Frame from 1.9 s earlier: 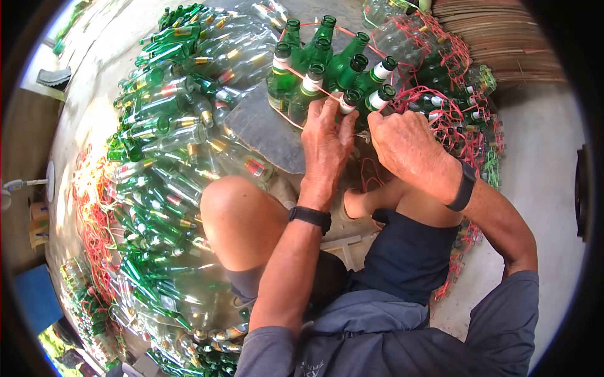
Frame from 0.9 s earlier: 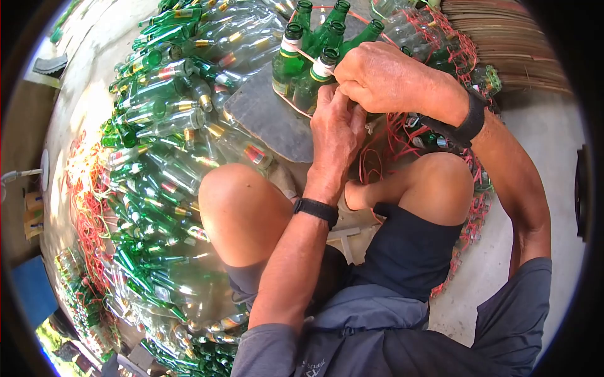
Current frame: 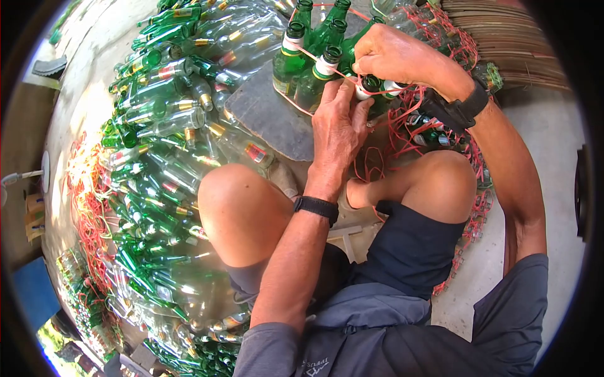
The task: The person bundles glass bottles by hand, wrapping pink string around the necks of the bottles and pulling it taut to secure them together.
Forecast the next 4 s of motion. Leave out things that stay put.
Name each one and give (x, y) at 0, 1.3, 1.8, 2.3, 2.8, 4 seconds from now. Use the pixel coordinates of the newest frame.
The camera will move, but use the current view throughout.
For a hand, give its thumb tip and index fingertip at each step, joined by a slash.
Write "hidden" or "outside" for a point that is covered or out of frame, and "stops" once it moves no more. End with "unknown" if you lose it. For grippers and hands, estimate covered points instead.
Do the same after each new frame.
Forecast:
pink string: (353, 81) (371, 94) (366, 95) (364, 95) (357, 97) (346, 77)
left hand: (366, 104)/(356, 80) (370, 102)/(357, 82) (368, 102)/(356, 80) (359, 96)/(359, 102) (353, 99)/(353, 105) (339, 73)/(332, 82)
right hand: (361, 67)/(371, 70) (392, 114)/(391, 111) (373, 124)/(373, 114) (363, 140)/(367, 135) (375, 139)/(383, 134) (372, 78)/(367, 76)

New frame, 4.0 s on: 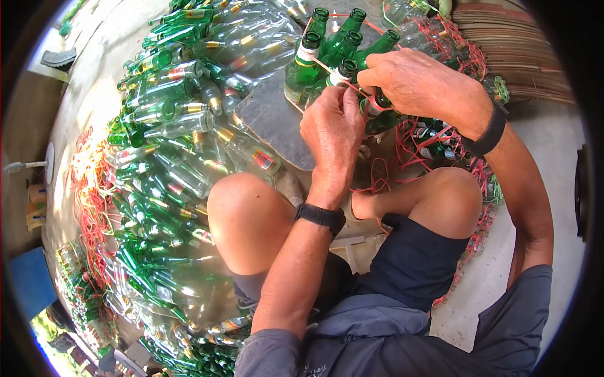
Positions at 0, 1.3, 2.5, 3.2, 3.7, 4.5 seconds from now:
bundle of green glass bottles: (345, 74) (351, 70) (352, 72) (353, 74) (355, 75) (364, 72)
pink string: (359, 90) (375, 92) (364, 92) (355, 87) (350, 87) (365, 81)
gray work board: (294, 123) (294, 123) (294, 123) (284, 122) (335, 136) (338, 129)
left hand: (352, 86)/(344, 95) (362, 90)/(368, 97) (350, 96)/(353, 103) (343, 89)/(342, 94) (333, 89)/(334, 94) (351, 56)/(348, 57)
right hand: (385, 93)/(379, 90) (395, 46)/(405, 45) (402, 68)/(389, 48) (373, 100)/(390, 51) (376, 94)/(390, 52) (377, 97)/(391, 58)

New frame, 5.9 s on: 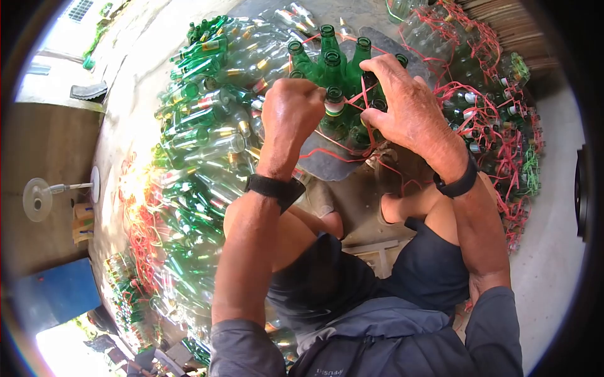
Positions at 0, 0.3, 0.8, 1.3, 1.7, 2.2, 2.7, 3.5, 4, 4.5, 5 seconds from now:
pink string: (345, 102) (346, 104) (348, 108) (344, 106) (330, 106) (324, 99) (318, 96) (328, 86) (332, 82) (332, 85) (328, 90)
gray work board: (335, 146) (336, 148) (338, 152) (335, 159) (327, 153) (262, 145) stops
left hand: (316, 92)/(313, 93) (322, 96)/(319, 98) (320, 100)/(317, 103) (316, 99)/(315, 98) (315, 109)/(318, 107) (319, 102)/(324, 99) (318, 100)/(322, 103) (318, 87)/(325, 94) (324, 86)/(331, 87) (322, 91)/(330, 91) (313, 101)/(322, 105)
right hand: (374, 110)/(367, 66) (376, 104)/(368, 64) (382, 106)/(374, 64) (379, 114)/(376, 71) (380, 116)/(376, 73) (349, 73)/(330, 71) (352, 87)/(322, 96) (343, 70)/(347, 64) (348, 45)/(361, 40) (327, 43)/(343, 45) (342, 50)/(342, 57)

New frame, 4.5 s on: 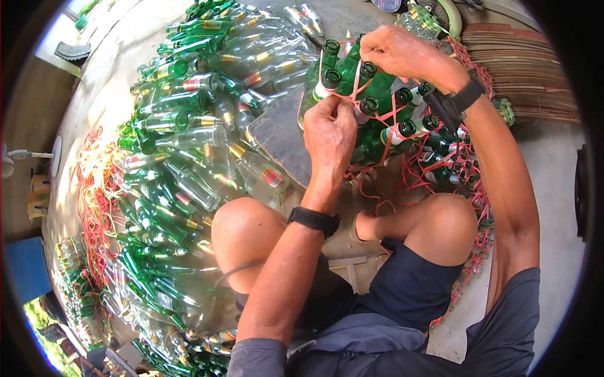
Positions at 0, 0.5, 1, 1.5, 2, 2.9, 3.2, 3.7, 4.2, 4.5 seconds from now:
bundle of green glass bottles: (366, 99) (365, 101) (368, 104) (376, 104) (372, 104) (373, 104) (372, 103) (373, 99) (371, 103) (378, 105)
pink string: (355, 97) (350, 101) (346, 104) (341, 99) (336, 95) (334, 93) (339, 89) (336, 85) (320, 72) (319, 79)
gray work board: (298, 139) (298, 139) (346, 165) (353, 166) (345, 161) (342, 155) (342, 150) (341, 142) (338, 146) (348, 152)
left hand: (345, 100)/(349, 102) (335, 108)/(341, 114) (335, 110)/(335, 116) (327, 108)/(326, 112) (317, 96)/(312, 99) (314, 102)/(309, 103) (318, 82)/(315, 83) (324, 58)/(321, 60) (316, 74)/(314, 72) (314, 79)/(314, 80)
right hand: (364, 54)/(378, 61) (374, 65)/(369, 72) (367, 120)/(380, 103) (361, 108)/(373, 100) (354, 106)/(363, 101) (360, 97)/(367, 100) (359, 95)/(363, 101) (358, 95)/(362, 103) (359, 98)/(362, 98) (367, 106)/(370, 90)

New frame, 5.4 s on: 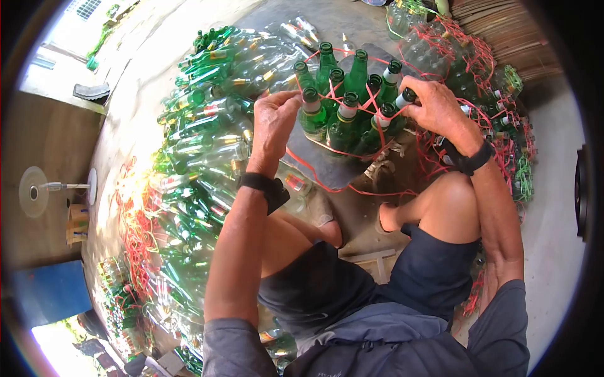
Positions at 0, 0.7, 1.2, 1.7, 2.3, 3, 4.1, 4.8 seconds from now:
bundle of green glass bottles: (351, 102) (345, 95) (342, 102) (343, 103) (341, 103) (332, 104) (328, 101) (328, 101)
pink string: (306, 94) (336, 124) (332, 124) (334, 126) (330, 121) (321, 118) (329, 109) (334, 105)
gray work board: (340, 149) (347, 147) (339, 164) (341, 174) (275, 158) stops
left hand: (300, 95)/(303, 93) (337, 128)/(343, 124) (331, 128)/(337, 124) (331, 133)/(333, 128) (326, 125)/(330, 121) (324, 117)/(325, 133) (324, 110)/(331, 116) (323, 111)/(332, 111)
right hand: (406, 107)/(406, 91) (387, 54)/(367, 45) (340, 117)/(338, 113) (347, 126)/(337, 115) (349, 127)/(338, 116) (350, 122)/(328, 120) (344, 92)/(347, 85) (338, 69)/(351, 65)

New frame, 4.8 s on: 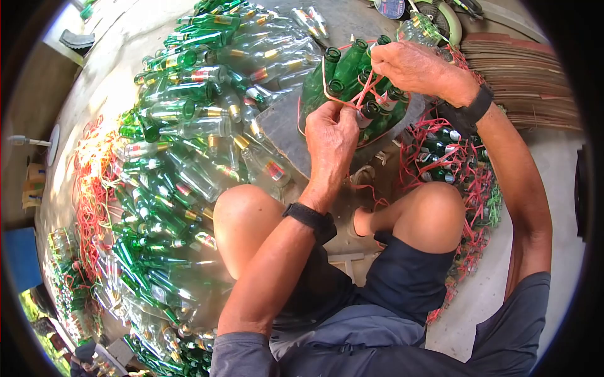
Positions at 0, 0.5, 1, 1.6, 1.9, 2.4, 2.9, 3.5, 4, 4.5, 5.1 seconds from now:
bundle of green glass bottles: (354, 92) (354, 92) (356, 94) (369, 96) (371, 95) (374, 95) (380, 94) (378, 91) stops
pink string: (361, 99) (356, 101) (350, 104) (341, 100) (339, 98) (340, 98) (346, 98) (331, 97) (331, 97) (341, 104) (367, 122)
gray work board: (302, 137) (302, 137) (302, 137) (349, 156) (350, 152) (356, 148) (360, 145) (358, 142) (358, 143) (362, 149) (352, 129)
left hand: (350, 101)/(356, 104) (350, 104)/(357, 105) (337, 108)/(343, 116) (330, 104)/(333, 108) (324, 103)/(326, 109) (326, 95)/(318, 102) (345, 72)/(336, 76) (326, 77)/(324, 76) (324, 75)/(317, 85) (333, 94)/(330, 103) (379, 125)/(374, 126)
right hand: (376, 66)/(388, 66) (362, 63)/(374, 71) (371, 69)/(370, 77) (360, 105)/(366, 103) (359, 102)/(365, 101) (359, 104)/(361, 100) (358, 105)/(357, 104) (360, 108)/(363, 106) (360, 118)/(370, 105) (376, 120)/(385, 108) (403, 106)/(400, 90)

